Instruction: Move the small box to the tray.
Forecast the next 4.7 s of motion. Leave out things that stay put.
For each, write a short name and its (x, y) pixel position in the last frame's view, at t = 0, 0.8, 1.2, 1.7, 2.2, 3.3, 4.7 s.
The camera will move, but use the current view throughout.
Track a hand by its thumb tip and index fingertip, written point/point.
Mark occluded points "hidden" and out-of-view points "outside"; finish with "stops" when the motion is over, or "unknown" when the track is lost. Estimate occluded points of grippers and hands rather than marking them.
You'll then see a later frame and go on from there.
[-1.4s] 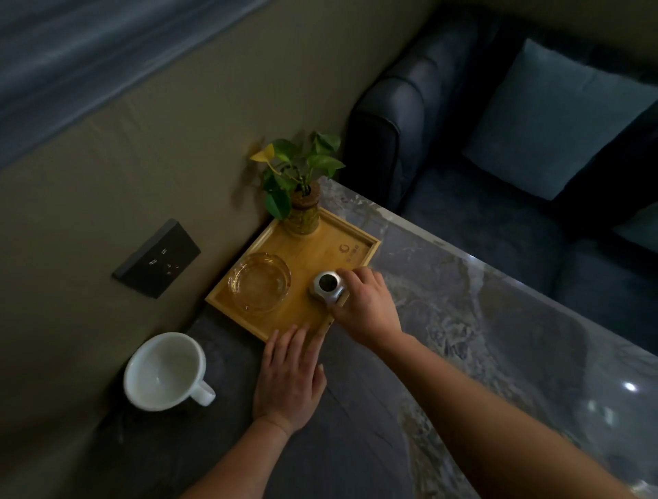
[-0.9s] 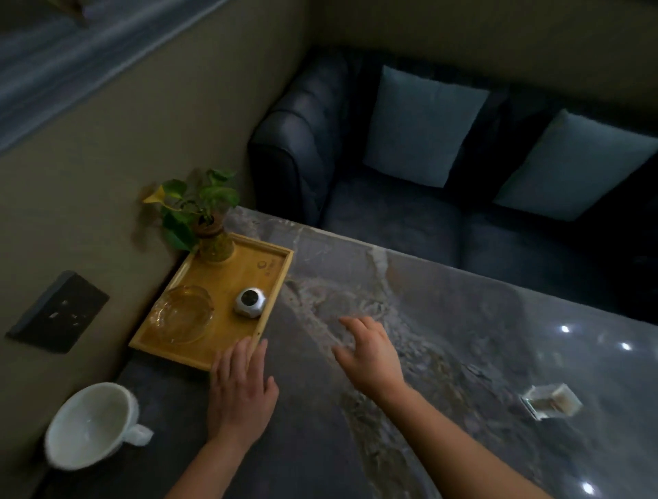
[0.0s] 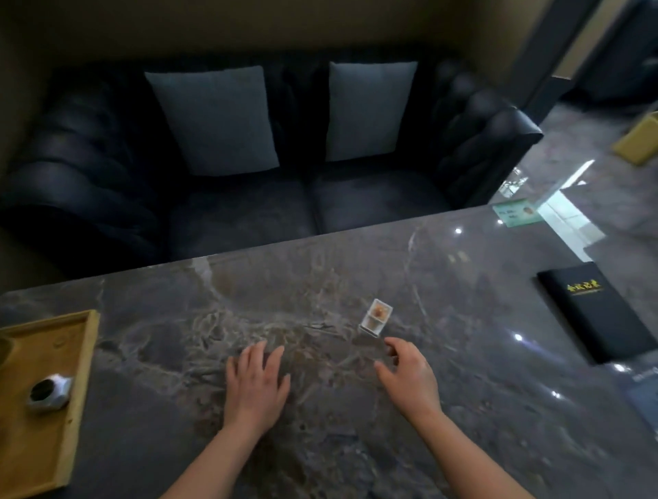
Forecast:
small clear box: (376, 317) (373, 318) (362, 321) (272, 345) (149, 365) (44, 330) (48, 331)
left hand: (286, 379)/(277, 358) (300, 362)/(291, 336) (299, 359)/(292, 335) (183, 417)/(167, 389) (93, 452)/(74, 424) (84, 449)/(70, 427) (86, 450)/(69, 428)
right hand: (375, 364)/(384, 342) (368, 331)/(376, 319) (356, 337)/(363, 320) (273, 363)/(275, 343) (159, 384)/(159, 365) (56, 345)/(66, 324) (52, 346)/(54, 298)

